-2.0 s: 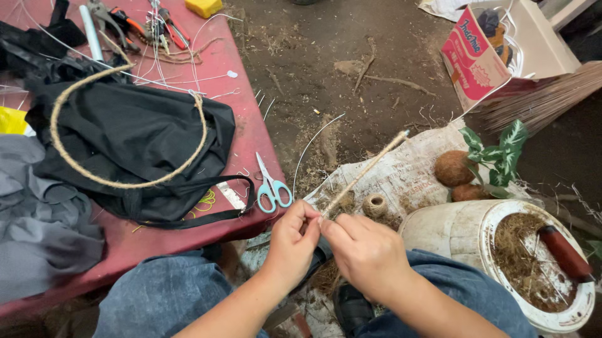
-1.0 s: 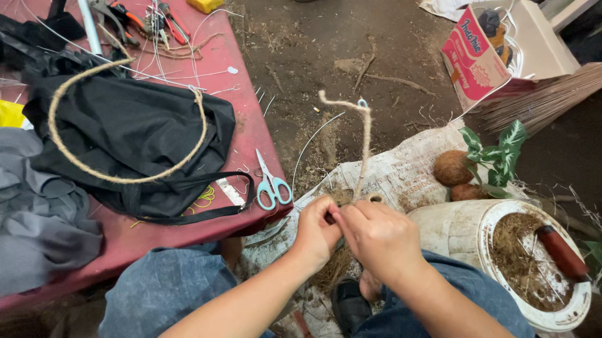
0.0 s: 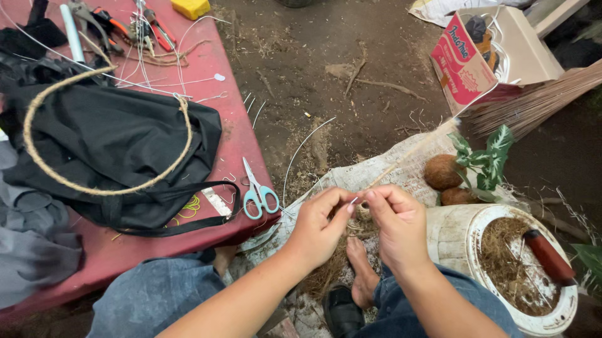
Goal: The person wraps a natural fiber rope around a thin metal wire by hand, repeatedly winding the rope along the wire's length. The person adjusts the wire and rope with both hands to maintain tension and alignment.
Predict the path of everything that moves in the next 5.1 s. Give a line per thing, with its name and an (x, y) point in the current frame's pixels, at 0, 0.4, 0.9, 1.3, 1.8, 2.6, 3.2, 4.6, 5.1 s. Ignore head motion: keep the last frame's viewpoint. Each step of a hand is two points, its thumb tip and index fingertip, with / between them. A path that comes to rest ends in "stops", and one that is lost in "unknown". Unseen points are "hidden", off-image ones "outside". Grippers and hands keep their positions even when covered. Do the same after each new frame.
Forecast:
thin metal wire wrapped with fiber rope: (367, 190) (370, 200) (374, 205) (378, 219) (373, 209) (371, 220) (381, 220) (328, 282) (295, 271)
left hand: (352, 206)/(358, 203) (353, 217)/(363, 211) (359, 231)/(370, 220) (359, 236)/(376, 242) (363, 222)/(364, 224) (354, 241)/(360, 236) (359, 257)/(350, 258) (308, 297)/(316, 319) (267, 294)/(271, 284)
right hand: (371, 196)/(365, 197) (372, 203)/(365, 202) (369, 200)/(369, 201) (384, 213)/(380, 215) (379, 217)/(383, 208) (364, 217)/(375, 215) (370, 234)/(376, 232) (341, 273)/(333, 278) (304, 273)/(298, 270)

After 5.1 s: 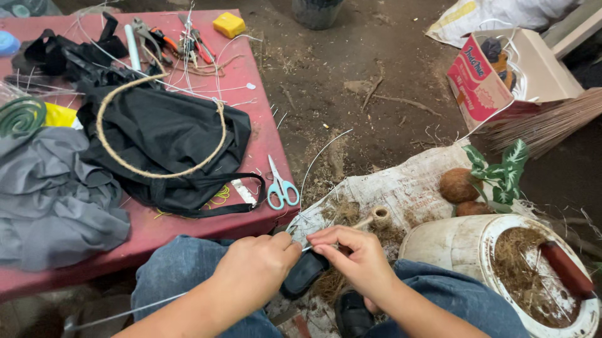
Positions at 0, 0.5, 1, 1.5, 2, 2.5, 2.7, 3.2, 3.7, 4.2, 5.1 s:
thin metal wire wrapped with fiber rope: (312, 247) (310, 251) (321, 252) (313, 227) (314, 234) (314, 246) (309, 252) (309, 257) (297, 239) (296, 253) (295, 256)
left hand: (287, 265)/(291, 257) (299, 263)/(299, 261) (310, 265)/(305, 265) (298, 236)/(297, 232) (301, 243)/(291, 241) (299, 263)/(295, 262) (301, 264)/(289, 262) (295, 269)/(297, 260) (280, 254)/(285, 240) (289, 261)/(286, 258) (287, 268)/(287, 255)
right hand: (320, 248)/(315, 246) (316, 254)/(322, 251) (326, 256)/(329, 255) (316, 229)/(321, 231) (324, 239)/(328, 238) (319, 250)/(324, 247) (315, 253)/(327, 254) (313, 259)/(323, 259) (300, 248)/(309, 249) (299, 258)/(310, 257) (299, 257)/(307, 253)

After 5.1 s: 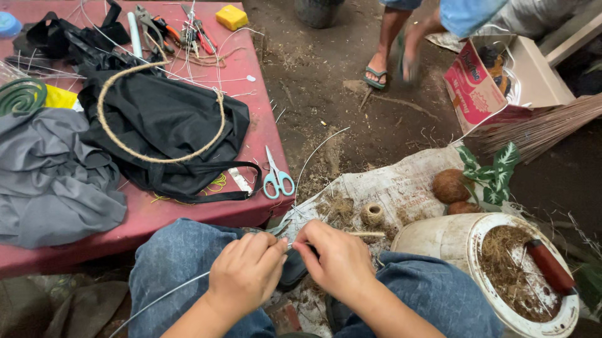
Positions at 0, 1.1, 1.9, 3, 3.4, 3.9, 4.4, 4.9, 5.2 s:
thin metal wire wrapped with fiber rope: (293, 245) (282, 243) (283, 256) (281, 233) (283, 229) (289, 239) (288, 254) stops
left hand: (284, 256)/(284, 244) (260, 250)/(256, 252) (268, 268)/(263, 266) (262, 236)/(256, 240) (266, 236)/(259, 240) (268, 256)/(271, 242) (269, 271)/(270, 260) (276, 261)/(270, 263) (270, 265)/(272, 253)
right hand: (296, 246)/(304, 243) (292, 244)/(299, 241) (288, 258)/(295, 253) (289, 239)/(296, 240) (293, 238)/(293, 230) (300, 238)/(305, 233) (297, 255)/(309, 252) (299, 251)/(302, 250) (300, 249)/(304, 247)

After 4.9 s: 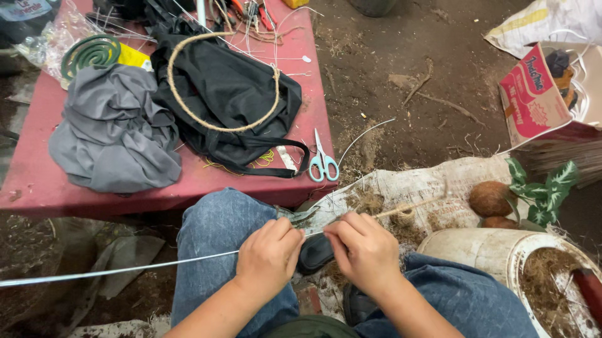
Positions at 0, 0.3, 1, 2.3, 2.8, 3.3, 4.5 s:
thin metal wire wrapped with fiber rope: (317, 233) (317, 231) (310, 231) (312, 234) (314, 236) (311, 220) (315, 236)
left hand: (304, 239)/(298, 240) (296, 242)/(301, 231) (295, 237)/(295, 232) (298, 247)/(297, 242) (298, 249)/(305, 237) (295, 228)/(297, 215) (298, 263)/(305, 239)
right hand: (328, 234)/(331, 233) (329, 232)/(334, 230) (320, 237)/(323, 235) (323, 234)/(333, 234) (323, 234)/(329, 233) (322, 226)/(326, 221) (322, 233)/(327, 228)

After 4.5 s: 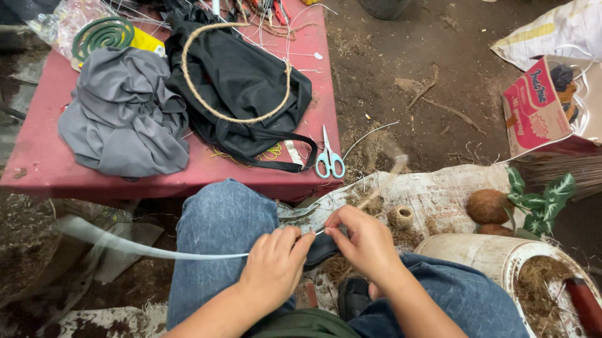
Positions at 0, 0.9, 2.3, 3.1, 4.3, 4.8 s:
thin metal wire wrapped with fiber rope: (321, 232) (312, 224) (318, 219) (315, 219) (311, 224) (312, 227)
left hand: (303, 257)/(311, 234) (301, 226)/(295, 225) (302, 236)/(310, 212) (301, 230)/(298, 230) (300, 232)/(299, 229) (306, 242)/(302, 245)
right hand: (328, 229)/(333, 225) (319, 226)/(329, 224) (326, 224)/(330, 226) (327, 225)/(327, 224) (320, 221)/(325, 219) (319, 220)/(324, 219)

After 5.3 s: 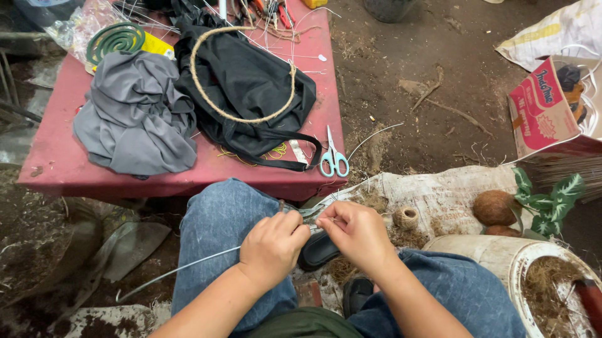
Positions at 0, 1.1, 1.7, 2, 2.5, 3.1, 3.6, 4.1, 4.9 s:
thin metal wire wrapped with fiber rope: (314, 226) (313, 216) (305, 212) (304, 217) (305, 217) (308, 219) (312, 217) (335, 217) (370, 168)
left hand: (303, 237)/(301, 237) (299, 232)/(303, 220) (293, 219)/(293, 217) (293, 225)/(293, 224) (294, 222)/(294, 218) (303, 223)/(306, 220) (309, 215)/(315, 206) (334, 221)/(339, 214) (369, 169)/(368, 167)
right hand: (321, 222)/(325, 220) (319, 213)/(326, 218) (313, 221)/(319, 221) (311, 218)/(318, 217) (311, 228)/(315, 228) (319, 230)/(317, 231) (326, 225)/(322, 236) (346, 217)/(340, 229) (411, 169)/(421, 151)

